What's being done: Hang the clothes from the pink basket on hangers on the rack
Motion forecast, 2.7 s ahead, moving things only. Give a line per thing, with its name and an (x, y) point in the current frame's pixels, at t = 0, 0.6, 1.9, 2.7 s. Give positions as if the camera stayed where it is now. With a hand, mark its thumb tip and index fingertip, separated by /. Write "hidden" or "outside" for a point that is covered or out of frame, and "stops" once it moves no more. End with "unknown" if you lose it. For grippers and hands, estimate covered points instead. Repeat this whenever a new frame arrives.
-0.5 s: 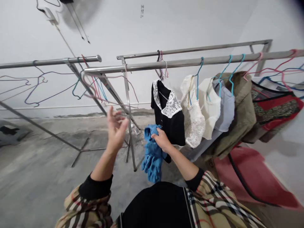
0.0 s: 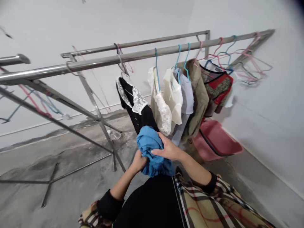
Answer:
blue ruffled top: (153, 151) (212, 154) (222, 133) (222, 133)
black top with white lace collar: (138, 111) (138, 111) (145, 115) (141, 122)
left hand: (151, 150)/(154, 147) (172, 147)/(170, 140) (144, 100)/(138, 96) (146, 117)/(147, 117)
right hand: (152, 154)/(150, 137) (233, 143)/(235, 136) (180, 135)/(171, 134) (151, 111)/(149, 115)

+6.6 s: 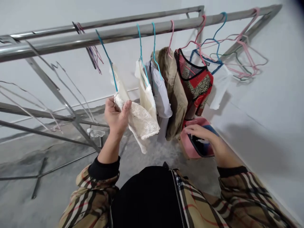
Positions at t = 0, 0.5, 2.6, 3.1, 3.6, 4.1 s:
cream lace top: (135, 117) (126, 115) (214, 153) (206, 144) (200, 139) (200, 139)
plain cream top: (147, 95) (147, 95) (147, 95) (147, 95) (154, 101) (151, 104)
left hand: (130, 101)/(120, 101) (113, 101)/(108, 107) (144, 122)/(139, 114) (165, 101)/(151, 82) (163, 98)/(154, 101) (158, 110)/(156, 116)
right hand: (192, 106)/(187, 107) (130, 122)/(126, 105) (244, 131)/(238, 130) unknown

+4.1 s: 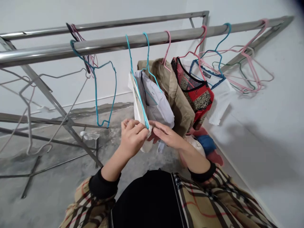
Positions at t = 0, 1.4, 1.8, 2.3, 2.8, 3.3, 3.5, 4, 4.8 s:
plain cream top: (141, 120) (198, 161) (266, 145) (227, 154) hidden hidden hidden hidden hidden
pale grey-blue shirt: (158, 104) (158, 104) (165, 119) (166, 124) (169, 128) (169, 127) (169, 127) (170, 133) hidden
turquoise hanger: (150, 71) (150, 71) (150, 71) (150, 71) (150, 71) (150, 71) (147, 85) (151, 89) (145, 92)
left hand: (147, 129)/(144, 135) (169, 137)/(166, 124) (174, 108)/(159, 96) (167, 114)/(159, 119) (168, 118)/(158, 117) (166, 121)/(156, 122) (162, 124)/(153, 122) (169, 131)/(167, 127) (161, 123)/(150, 120)
right hand: (151, 131)/(144, 126) (218, 147)/(215, 144) (298, 142)/(301, 136) (213, 140)/(206, 137) (192, 147)/(182, 138) (168, 136)/(159, 116) (165, 128)/(155, 119) (168, 127)/(165, 124) unknown

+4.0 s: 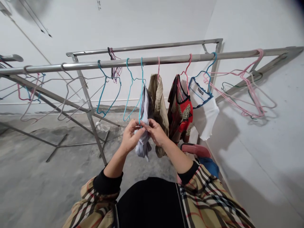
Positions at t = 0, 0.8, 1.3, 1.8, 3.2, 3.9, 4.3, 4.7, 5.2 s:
pale grey-blue shirt: (144, 130) hidden hidden (185, 168) stops
turquoise hanger: (142, 95) (135, 96) (145, 93) stops
left hand: (143, 128)/(144, 125) (131, 117)/(126, 114) (159, 132)/(158, 129) (178, 112)/(165, 96) (168, 129)/(173, 129) (165, 124)/(169, 124) (169, 126)/(170, 127) (169, 127)/(170, 125) (169, 125)/(170, 123)

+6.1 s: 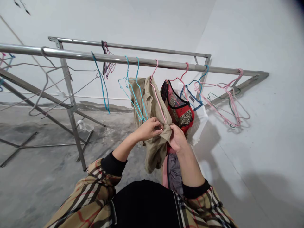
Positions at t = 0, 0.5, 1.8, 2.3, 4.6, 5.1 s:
khaki shirt: (153, 119) (151, 115) (151, 118) (151, 118) (190, 176) (190, 176)
left hand: (163, 131)/(163, 130) (163, 132)/(161, 129) (165, 130)/(163, 128) (171, 132)/(167, 128) unknown
right hand: (168, 126)/(167, 124) (163, 123)/(163, 123) (171, 123)/(172, 124) (165, 129)/(165, 127) (199, 162)/(198, 160) (183, 162)/(179, 156)

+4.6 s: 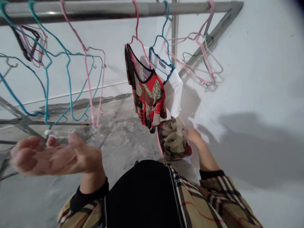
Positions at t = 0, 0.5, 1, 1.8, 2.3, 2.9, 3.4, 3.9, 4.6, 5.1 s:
red leopard-print top: (147, 92) (147, 92) (145, 91) (152, 146) (165, 139) (174, 135) stops
white top with blue trim: (170, 82) (170, 82) (170, 82) (170, 82) (170, 82) (170, 82) (170, 80) (177, 105) (171, 112) (172, 145)
right hand: (183, 130)/(182, 128) (168, 136)/(164, 132) (170, 132)/(166, 127) unknown

